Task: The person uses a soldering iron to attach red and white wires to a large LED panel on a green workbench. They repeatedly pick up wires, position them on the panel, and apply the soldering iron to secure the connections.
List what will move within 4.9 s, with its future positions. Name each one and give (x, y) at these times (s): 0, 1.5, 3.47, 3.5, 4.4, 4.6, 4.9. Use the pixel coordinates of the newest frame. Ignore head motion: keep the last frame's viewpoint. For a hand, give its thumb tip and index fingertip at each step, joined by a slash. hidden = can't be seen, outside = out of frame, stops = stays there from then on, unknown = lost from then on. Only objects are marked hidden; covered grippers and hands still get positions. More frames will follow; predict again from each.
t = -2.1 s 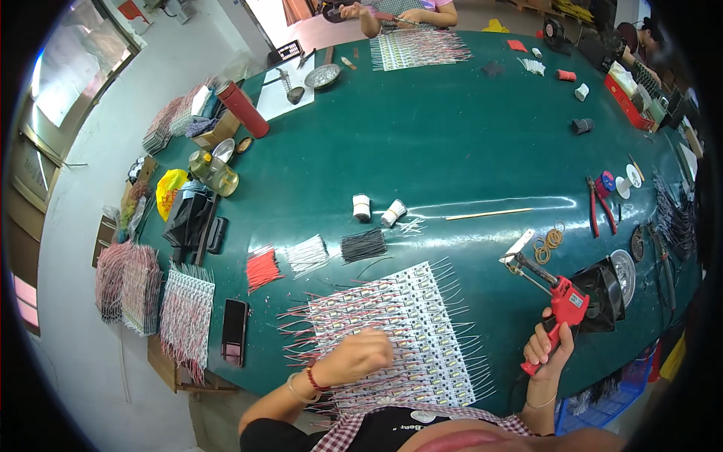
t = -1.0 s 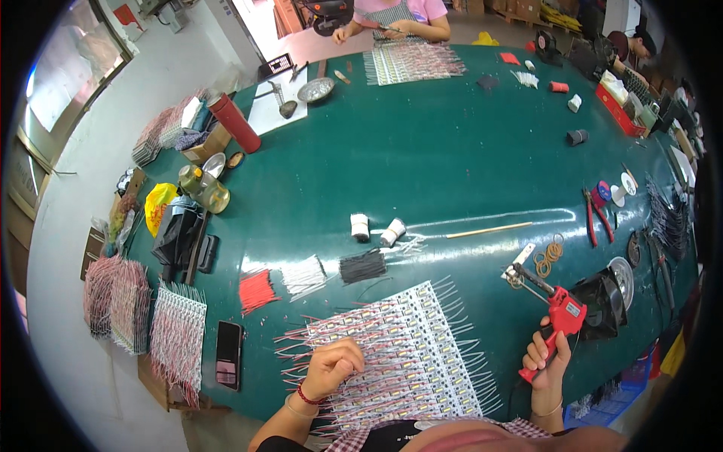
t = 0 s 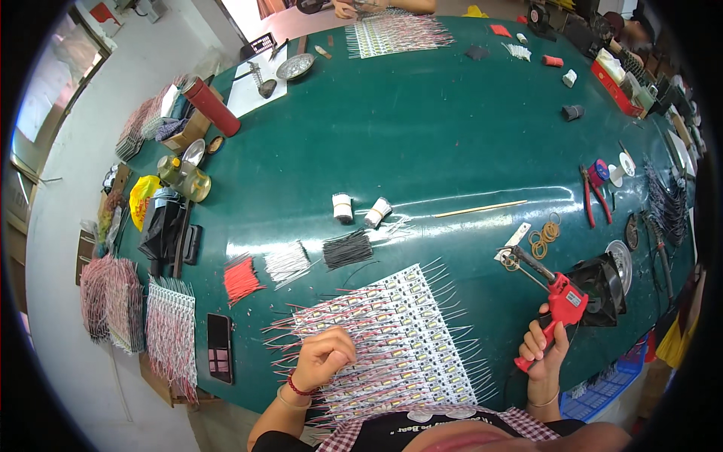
red soldering gun: (565, 302) (568, 301) (565, 295) (566, 295) (567, 296) (558, 304) (544, 315)
large white LED panel with wires: (381, 341) (381, 341) (382, 366) (381, 365) (386, 371) (384, 370) (380, 363)
left hand: (348, 352)/(352, 359) (348, 352)/(350, 356) (387, 377)/(373, 335) (385, 376)/(371, 333) (424, 273)/(413, 261) (417, 270)/(405, 261) (416, 263)/(410, 261)
right hand: (562, 318)/(544, 307) (564, 318)/(548, 306) (560, 316)/(544, 300) (562, 316)/(544, 299) (561, 313)/(542, 298) (551, 321)/(532, 308) (530, 329)/(516, 315)

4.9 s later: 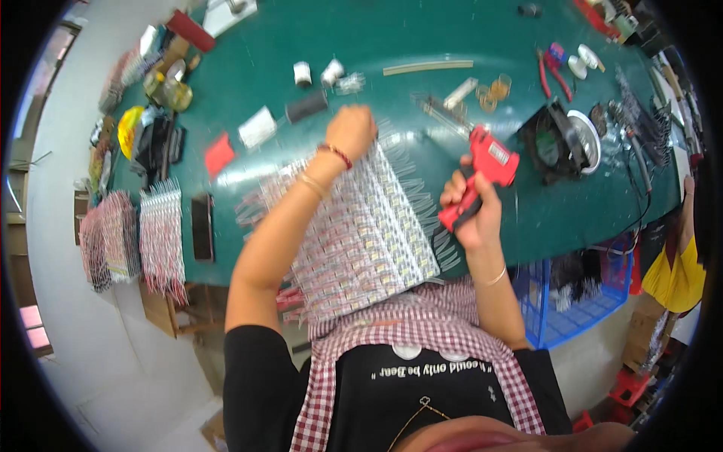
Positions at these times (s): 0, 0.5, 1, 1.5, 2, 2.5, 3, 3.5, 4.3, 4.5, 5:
red soldering gun: (491, 159) (478, 177) (475, 177) stops
left hand: (366, 125)/(362, 126) (357, 125)/(352, 125) (335, 145)/(325, 152) (338, 140)/(328, 145) (341, 132)/(336, 136) (371, 143)/(363, 140) (339, 156)/(330, 162) (377, 156)/(369, 154) (378, 167)/(374, 159) (373, 166)/(366, 166) (358, 179)/(351, 178)
right hand: (478, 173)/(462, 160) (459, 191)/(452, 175) (453, 192)/(449, 176) (454, 192)/(450, 177) (453, 194)/(449, 178) (453, 194)/(449, 178) (453, 193)/(449, 178) stops

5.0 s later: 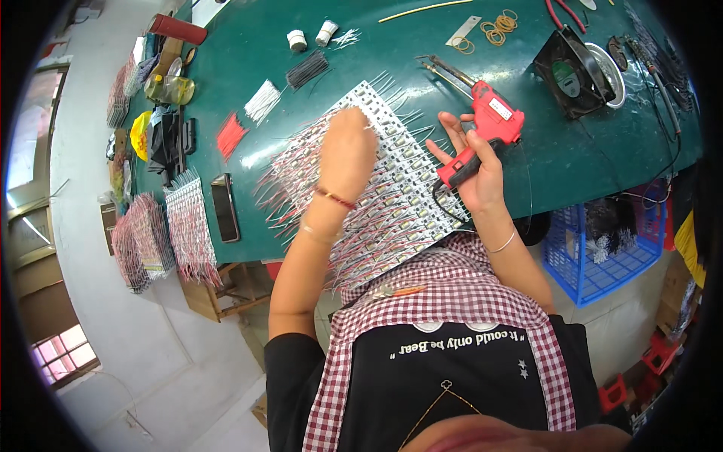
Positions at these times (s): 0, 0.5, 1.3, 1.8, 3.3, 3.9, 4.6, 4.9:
red soldering gun: (495, 115) (495, 117) (496, 115) (501, 115) (517, 129) (504, 129) (494, 131) (491, 128)
large white LED panel with wires: (366, 184) (367, 184) (367, 184) (366, 184) (360, 165) (348, 164) (356, 169) (355, 169)
left hand: (375, 131)/(367, 131) (368, 150)/(360, 155) (368, 165)/(359, 173) (426, 150)/(416, 149) (424, 156)/(417, 147) (425, 150)/(418, 145) (410, 153)/(407, 151) (410, 151)/(406, 151)
right hand: (470, 134)/(467, 117) (470, 134)/(467, 118) (472, 131)/(465, 116) (476, 131)/(472, 115) (501, 146)/(488, 128) (485, 150)/(476, 132) (471, 150)/(462, 132) (470, 148)/(459, 131)

